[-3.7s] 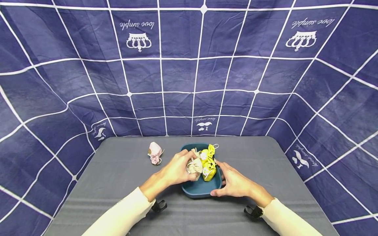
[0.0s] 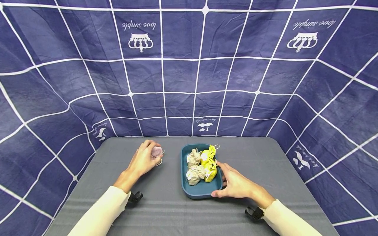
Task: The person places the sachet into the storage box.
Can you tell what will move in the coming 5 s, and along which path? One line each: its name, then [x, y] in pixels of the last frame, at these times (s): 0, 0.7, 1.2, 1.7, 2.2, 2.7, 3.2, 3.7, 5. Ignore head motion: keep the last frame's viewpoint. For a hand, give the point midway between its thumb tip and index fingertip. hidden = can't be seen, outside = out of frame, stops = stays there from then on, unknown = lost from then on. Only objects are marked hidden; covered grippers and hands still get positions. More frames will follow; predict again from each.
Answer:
pink drawstring sachet: [157, 153] [157, 153] [157, 151] [156, 146] [156, 149] [157, 150] [157, 150] [160, 150] [172, 157]
left hand: [157, 152] [157, 155] [156, 154] [155, 146] [153, 149] [156, 152] [155, 152] [158, 152] [172, 152]

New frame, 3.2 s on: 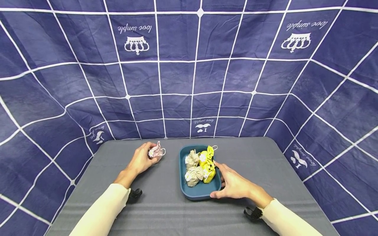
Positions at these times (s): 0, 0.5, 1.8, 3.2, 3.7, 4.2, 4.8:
pink drawstring sachet: [155, 152] [158, 152] [170, 159] [200, 178] [204, 181] stops
left hand: [153, 153] [156, 154] [169, 154] [201, 174] [204, 176] [204, 175] [204, 182]

